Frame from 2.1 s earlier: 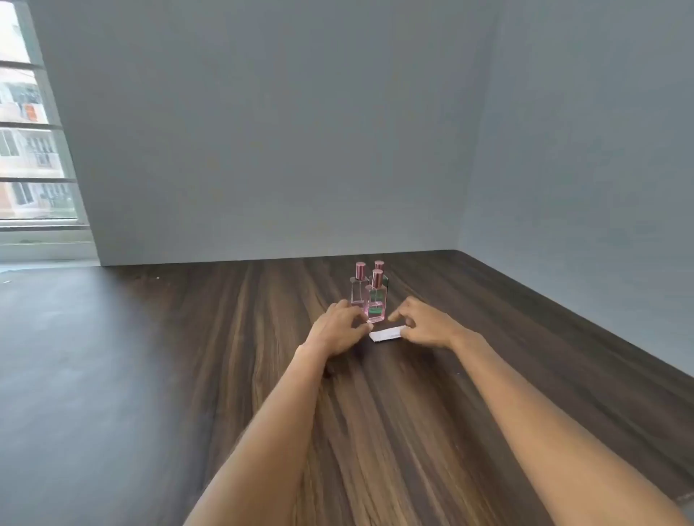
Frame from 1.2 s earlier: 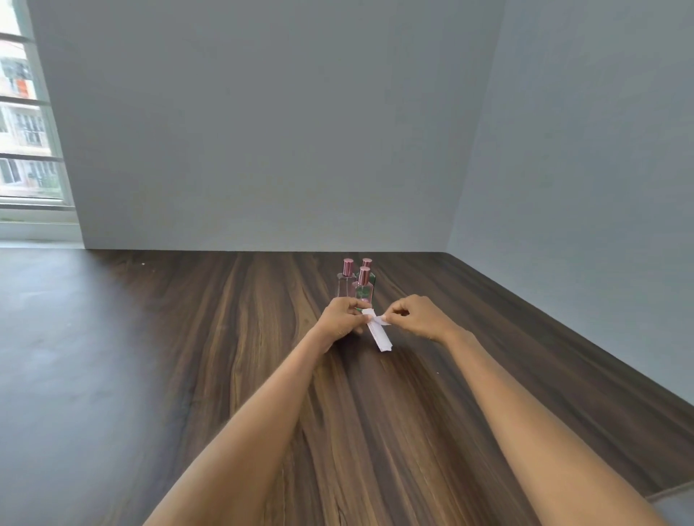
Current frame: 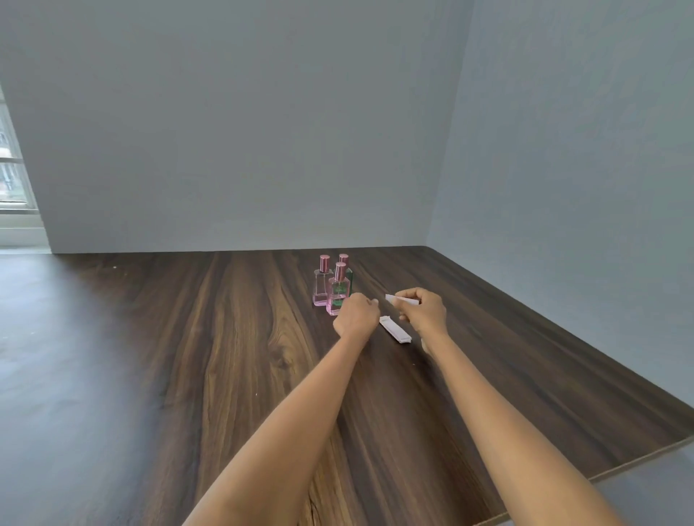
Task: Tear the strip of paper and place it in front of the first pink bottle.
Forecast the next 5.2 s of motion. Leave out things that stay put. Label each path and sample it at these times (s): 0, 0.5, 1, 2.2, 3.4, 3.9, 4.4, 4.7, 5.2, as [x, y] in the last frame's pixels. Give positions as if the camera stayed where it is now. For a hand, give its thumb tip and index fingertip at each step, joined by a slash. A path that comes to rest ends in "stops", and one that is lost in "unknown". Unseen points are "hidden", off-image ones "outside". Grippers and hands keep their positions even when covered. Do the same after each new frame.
single white paper strip: [402, 299] [333, 303] [299, 297] [288, 308] [287, 316] [284, 313] [264, 310] [262, 291] [257, 294]
pink perfume bottle: [337, 295] [337, 295] [331, 297] [285, 294] [280, 303] [275, 299] [250, 292] [261, 286] [269, 287]
metallic pink bottle cap: [339, 271] [339, 271] [340, 271] [295, 261] [339, 315] stops
left hand: [370, 298]/[367, 312] [326, 299]/[326, 305] [294, 286]/[296, 285] [297, 290]/[294, 293] [286, 293]/[286, 299] [282, 292]/[283, 297] [260, 288]/[265, 292] [255, 274]/[266, 280] [248, 283]/[246, 277]
right hand: [390, 298]/[393, 299] [347, 308]/[335, 295] [323, 288]/[347, 277] [282, 258]/[303, 280] [333, 326]/[333, 313] [316, 283]/[326, 268] [254, 298]/[267, 264] [275, 276]/[281, 258] [275, 261]/[265, 269]

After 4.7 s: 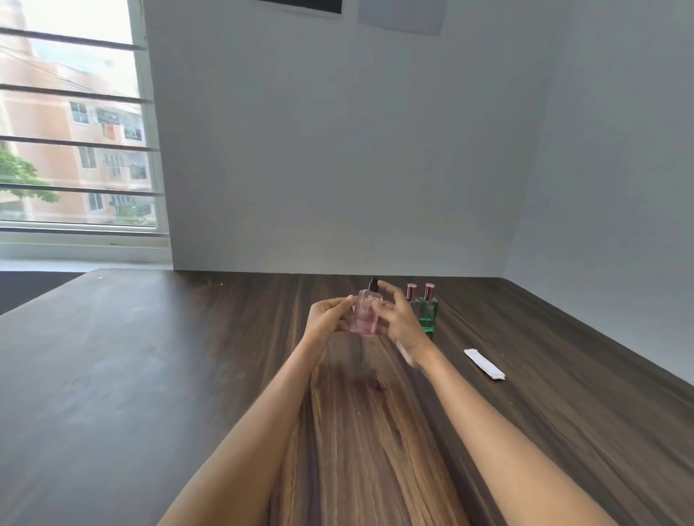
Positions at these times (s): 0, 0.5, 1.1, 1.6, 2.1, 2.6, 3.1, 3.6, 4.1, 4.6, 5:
single white paper strip: [357, 314] [349, 317] [351, 313] [354, 312] [353, 312] [351, 318] [345, 322] [307, 344] [299, 346] stops
pink perfume bottle: [367, 311] [381, 313] [380, 318] [382, 323] [376, 319] [372, 323] [372, 320] [323, 314] [302, 315] [295, 322] [295, 322]
metallic pink bottle cap: [425, 345] [425, 345] [425, 345] [425, 345] [425, 345] [425, 345] [425, 345] [425, 345] [425, 345] [425, 345] [410, 338]
left hand: [351, 299]/[360, 305] [342, 306]/[339, 300] [345, 303]/[339, 296] [343, 299]/[345, 301] [345, 296]/[346, 301] [344, 296]/[344, 301] [336, 305]/[337, 312] [301, 330]/[300, 331] [293, 334]/[286, 328] [276, 324]/[279, 319] [265, 331]/[266, 324]
right hand: [370, 302]/[375, 285] [375, 288]/[364, 295] [377, 298]/[370, 289] [367, 302]/[367, 285] [366, 329]/[359, 302] [361, 336]/[353, 308] [360, 319]/[362, 297] [319, 309]/[321, 294] [298, 311]/[299, 297] [292, 318]/[294, 304] [362, 324]/[351, 306]

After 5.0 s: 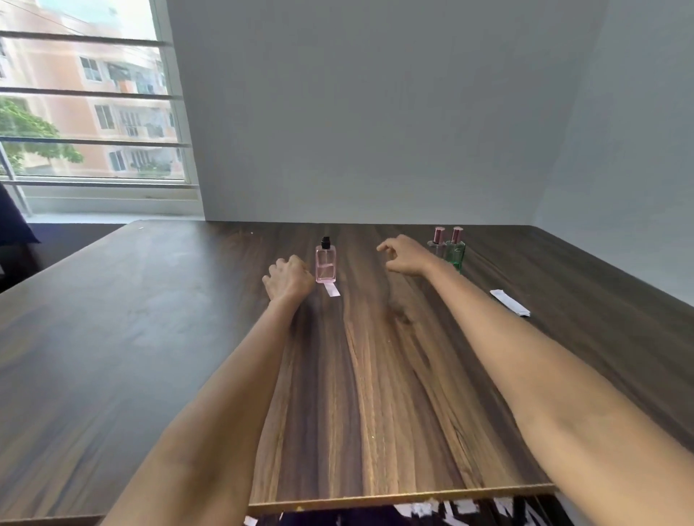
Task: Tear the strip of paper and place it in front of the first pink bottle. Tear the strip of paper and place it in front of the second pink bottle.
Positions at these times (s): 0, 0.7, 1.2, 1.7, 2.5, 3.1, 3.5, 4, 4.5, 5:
stack of white paper strips: [510, 303] [510, 303] [510, 303] [510, 303] [510, 303] [510, 303] [510, 303] [510, 303] [508, 297] [489, 300]
metallic pink bottle cap: [435, 277] [411, 266] [330, 217] [322, 232] [323, 237] stops
left hand: [297, 271]/[297, 266] [302, 272]/[294, 265] [297, 266]/[289, 260] [301, 266]/[292, 259] [313, 268]/[302, 260] [321, 261]/[308, 260] [405, 283]/[393, 278] [496, 298]/[487, 288] [493, 283]/[478, 286] [477, 282]/[482, 277]
right hand: [388, 265]/[377, 249] [409, 271]/[405, 264] [333, 212]/[334, 212] [318, 231]/[324, 227] [337, 235]/[328, 223] [353, 248]/[344, 231] [432, 280]/[429, 272] [524, 310]/[525, 317] [530, 289]/[519, 293] [510, 280]/[510, 281]

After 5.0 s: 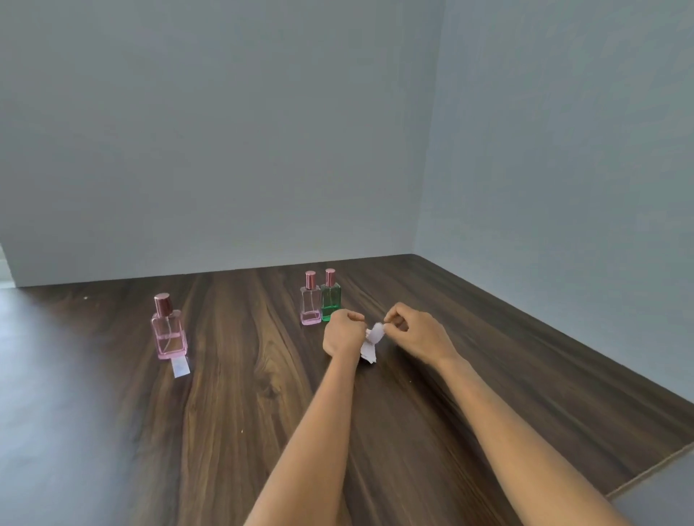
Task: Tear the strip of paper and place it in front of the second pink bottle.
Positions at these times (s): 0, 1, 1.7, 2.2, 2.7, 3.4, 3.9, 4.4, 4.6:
stack of white paper strips: [369, 347] [372, 342] [385, 317] [406, 348] stops
single white paper strip: hidden [373, 319] [406, 300] [408, 309] [357, 311] [297, 314] [280, 309] [286, 316] [289, 319]
pink perfume bottle: [311, 306] [311, 306] [311, 306] [311, 306] [311, 306] [311, 306] [311, 306] [304, 305] [297, 307]
left hand: [358, 326]/[364, 320] [357, 322]/[356, 320] [364, 314]/[359, 305] [382, 324]/[381, 324] [352, 305]/[349, 313] [291, 308]/[291, 309] [270, 299]/[284, 296] [301, 310]/[298, 304] [305, 302]/[296, 306]
right hand: [385, 323]/[386, 323] [363, 325]/[368, 326] [407, 299]/[406, 296] [409, 311]/[410, 309] [365, 312]/[360, 315] [305, 311]/[303, 302] [302, 279]/[317, 271] [299, 274]/[308, 276] [294, 277]/[305, 280]

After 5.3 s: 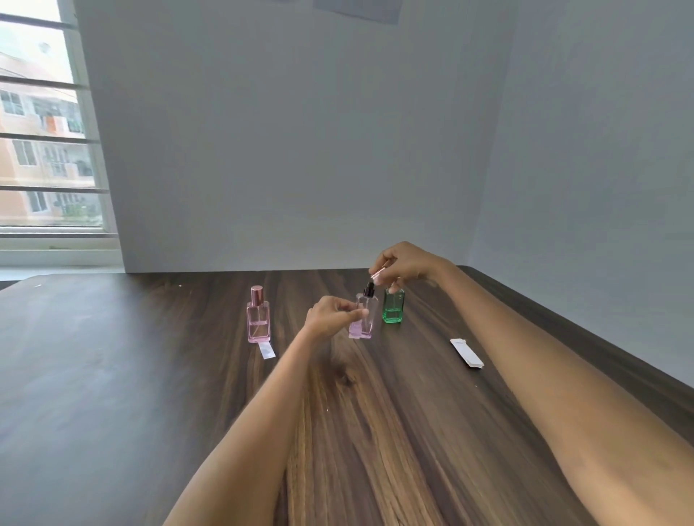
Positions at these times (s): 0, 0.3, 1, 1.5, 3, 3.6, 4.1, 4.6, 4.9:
single white paper strip: [356, 326] [355, 326] [361, 330] [362, 330] [350, 300] [350, 303] [351, 306] [349, 306] [339, 318]
metallic pink bottle cap: [380, 274] [412, 289] [418, 335] stops
left hand: [370, 313]/[362, 315] [366, 313]/[361, 316] [372, 318]/[365, 320] [371, 316]/[367, 319] [344, 285]/[342, 292] [343, 290]/[342, 293] [343, 293]/[341, 297] [342, 293]/[340, 297] [332, 308]/[332, 310]
right hand: [376, 282]/[375, 277] [407, 296]/[395, 286] [407, 341]/[421, 329] [399, 324]/[419, 296] [357, 319]/[363, 287] [361, 315]/[358, 298] [364, 316]/[364, 299] [366, 314]/[364, 297] [360, 294]/[373, 278]

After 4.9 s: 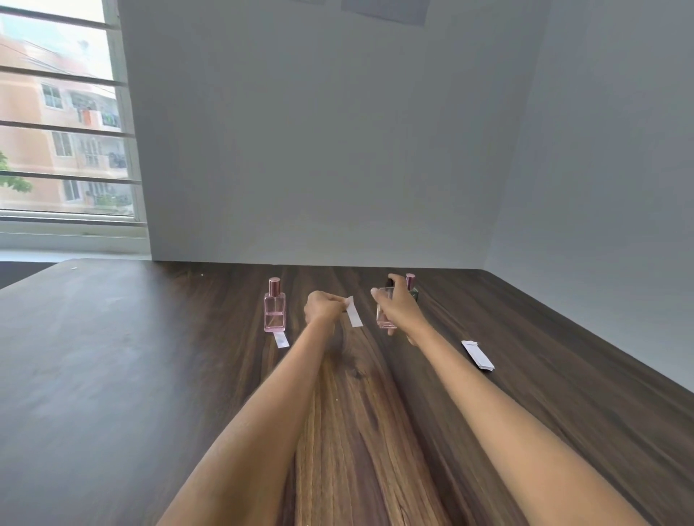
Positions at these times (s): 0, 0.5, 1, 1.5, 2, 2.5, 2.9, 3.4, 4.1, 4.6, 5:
single white paper strip: [352, 312] [344, 325] stops
pink perfume bottle: [385, 309] [359, 295] [343, 302] stops
metallic pink bottle cap: [432, 334] [432, 334] [432, 334] [432, 334] [432, 334] [399, 315] [365, 267] [347, 272] [344, 281] stops
left hand: [346, 303]/[346, 305] [337, 320]/[332, 312] [331, 321]/[324, 307] [332, 320]/[323, 307] [328, 312]/[324, 312] [328, 310]/[319, 311] [332, 300]/[325, 303] [330, 298]/[323, 303] [330, 303]/[320, 309] [380, 301]/[379, 303] [439, 333]/[442, 326]
right hand: [374, 291]/[387, 276] [353, 289]/[364, 264] [340, 297]/[343, 282] [341, 309]/[346, 281] [410, 343]/[415, 321] [402, 313]/[397, 303] [361, 259]/[366, 261] [339, 269]/[354, 269] [358, 280]/[347, 275] [420, 307]/[419, 299] [472, 361]/[495, 357]

